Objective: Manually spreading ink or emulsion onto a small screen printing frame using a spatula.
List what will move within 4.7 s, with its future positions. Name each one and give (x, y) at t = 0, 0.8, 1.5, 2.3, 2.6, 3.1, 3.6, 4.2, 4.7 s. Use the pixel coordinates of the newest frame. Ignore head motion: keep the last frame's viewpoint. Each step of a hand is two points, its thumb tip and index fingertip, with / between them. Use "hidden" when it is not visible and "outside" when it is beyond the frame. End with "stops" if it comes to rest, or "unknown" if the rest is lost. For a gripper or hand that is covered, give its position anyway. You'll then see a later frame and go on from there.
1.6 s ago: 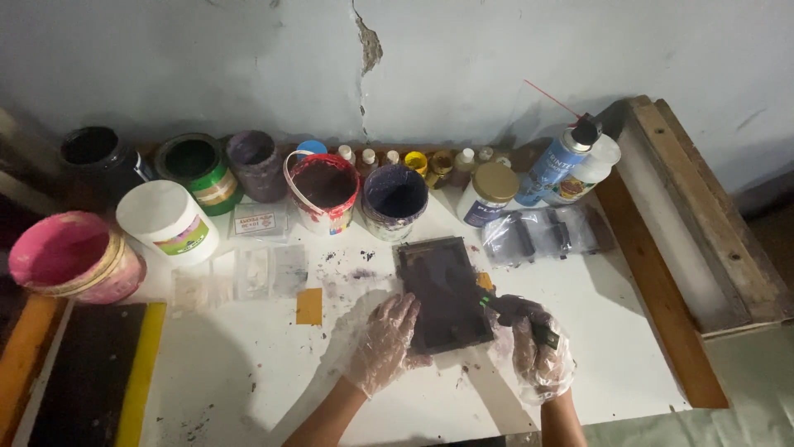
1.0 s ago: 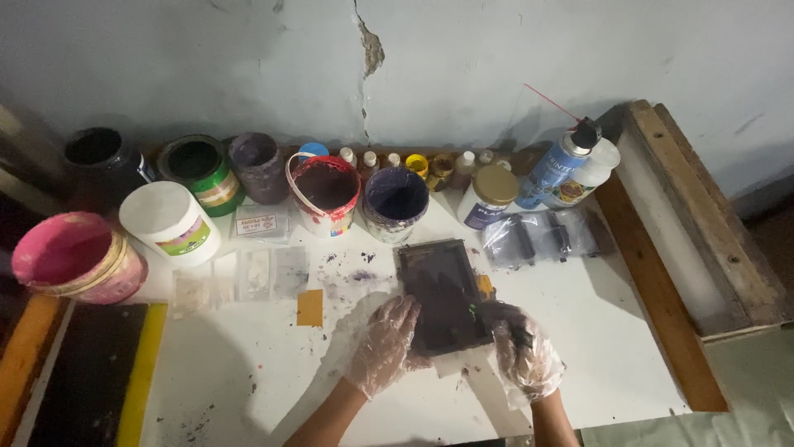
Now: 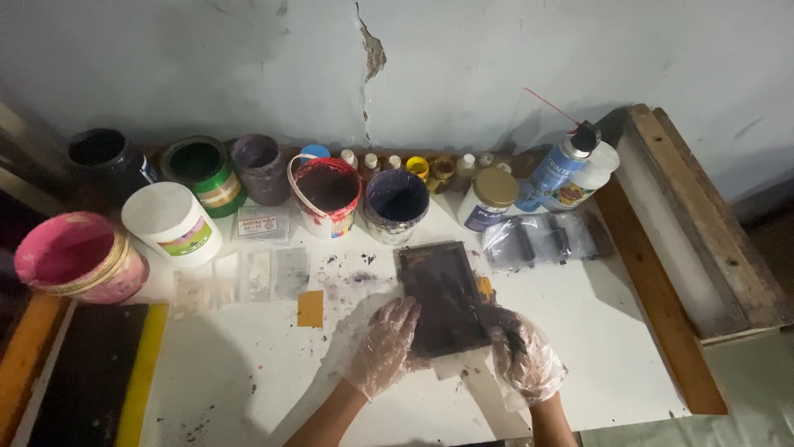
ink-covered spatula with dark handle: (476, 310) (478, 311) (475, 307) (517, 293) (525, 262) (419, 211) stops
small dark squeegee: hidden hidden hidden hidden hidden hidden (471, 338) (470, 320) (455, 284)
left hand: (421, 355)/(418, 306) (414, 352)/(418, 307) (434, 365)/(417, 305) stops
right hand: (498, 329)/(490, 317) (501, 330)/(492, 312) (496, 324)/(486, 314) (555, 320)/(571, 302) (552, 277)/(551, 263) (455, 243)/(432, 206) (476, 345)/(464, 337) (469, 317)/(467, 312) (475, 267)/(473, 265)

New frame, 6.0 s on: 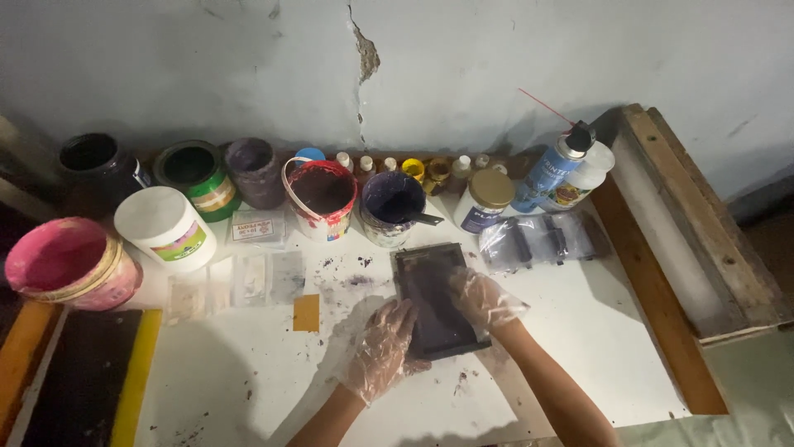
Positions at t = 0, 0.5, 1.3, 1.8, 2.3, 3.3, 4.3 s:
small dark squeegee: (454, 291) (462, 307) (454, 290) (458, 329) (457, 297) (461, 310) (466, 297)
right hand: (482, 312)/(456, 277) (456, 306)/(457, 299) (477, 287)/(462, 281) (484, 332)/(478, 335) (453, 297)/(450, 291) (454, 310)/(459, 304) (460, 301)/(451, 296)

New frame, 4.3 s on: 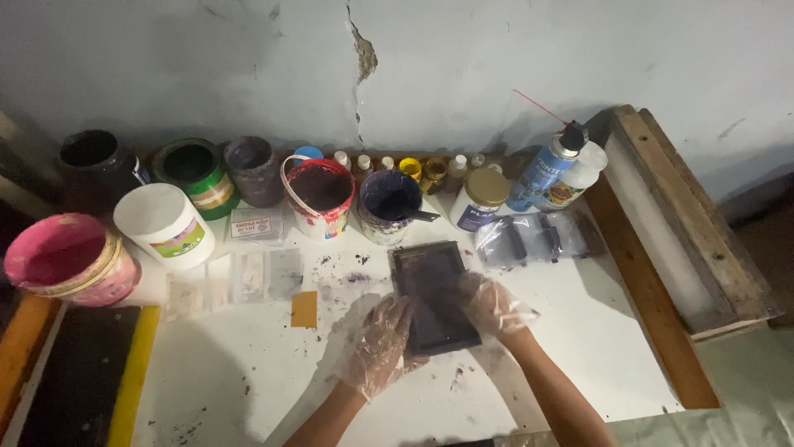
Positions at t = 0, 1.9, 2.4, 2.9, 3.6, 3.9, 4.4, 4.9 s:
small dark squeegee: (462, 294) (464, 322) (463, 276) (475, 316) (462, 270) (468, 288) (475, 317) (458, 277)
right hand: (456, 298)/(446, 294) (490, 312)/(485, 318) (476, 262)/(481, 264) (488, 303)/(487, 305) (478, 264)/(478, 276) (491, 283)/(481, 276) (485, 320)/(481, 311) (474, 258)/(474, 265)

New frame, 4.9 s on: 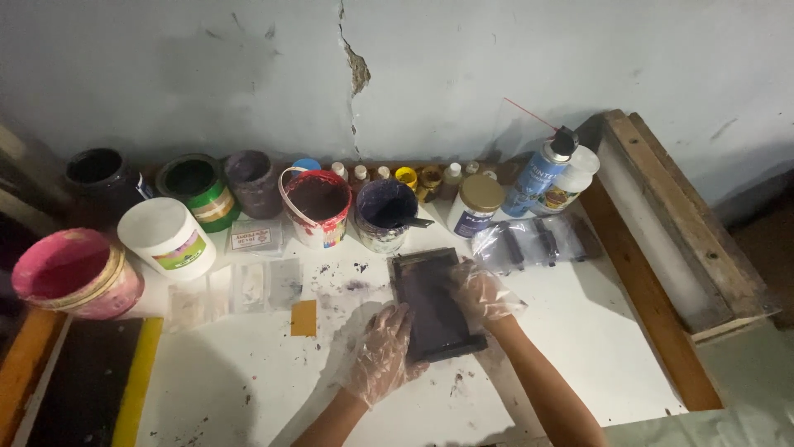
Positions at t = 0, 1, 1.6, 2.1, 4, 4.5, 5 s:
small dark squeegee: (454, 283) (450, 293) (469, 324) (469, 305) stops
left hand: (429, 365)/(410, 310) (428, 365)/(409, 311) (427, 364)/(409, 313) (428, 365)/(408, 311) (370, 331)/(358, 305) stops
right hand: (470, 264)/(470, 272) (470, 268)/(469, 273) (464, 337)/(458, 329) (490, 289)/(488, 295) (464, 301)/(467, 303) (486, 297)/(484, 304) (473, 301)/(465, 302)

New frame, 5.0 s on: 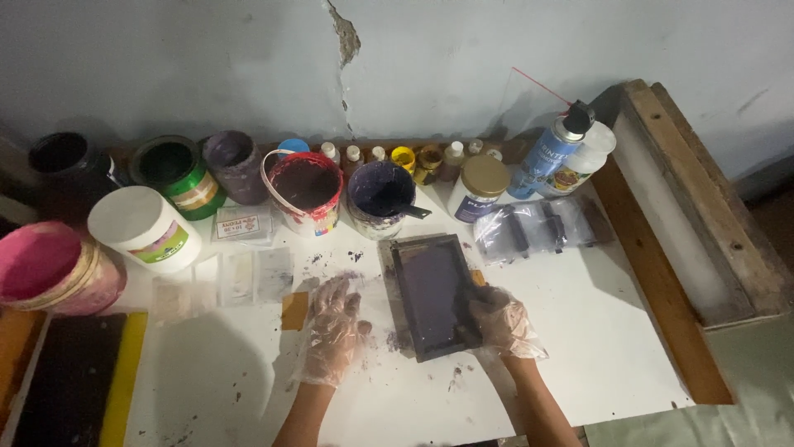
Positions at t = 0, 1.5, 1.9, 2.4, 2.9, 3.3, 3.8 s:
small ink-covered screen printing frame: (437, 297) (489, 296) (458, 307) (395, 300) stops
small dark squeegee: (474, 304) (523, 319) (492, 328) (428, 305) (433, 297) (428, 294) (425, 293)
left hand: (367, 325)/(355, 299) (371, 327)/(358, 293) (371, 315)/(364, 295) (360, 326)/(335, 321) (362, 318)/(349, 309) (363, 321)/(349, 311) (365, 325)/(346, 317)
right hand: (476, 295)/(468, 295) (517, 309)/(525, 304) (494, 320)/(497, 315) (432, 303)/(437, 308) (437, 297)/(434, 306) (425, 293)/(419, 306) (418, 297)/(416, 310)

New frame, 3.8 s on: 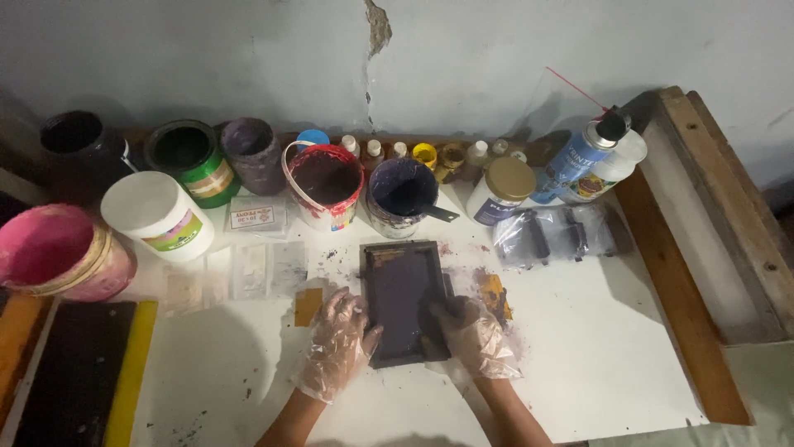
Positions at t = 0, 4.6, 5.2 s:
small dark squeegee: (445, 299) (420, 296) (420, 296)
left hand: (380, 328)/(361, 318) (405, 363)/(373, 294) (409, 362)/(375, 294)
right hand: (438, 303)/(434, 317) (409, 279)/(420, 287) (442, 286)/(431, 289)

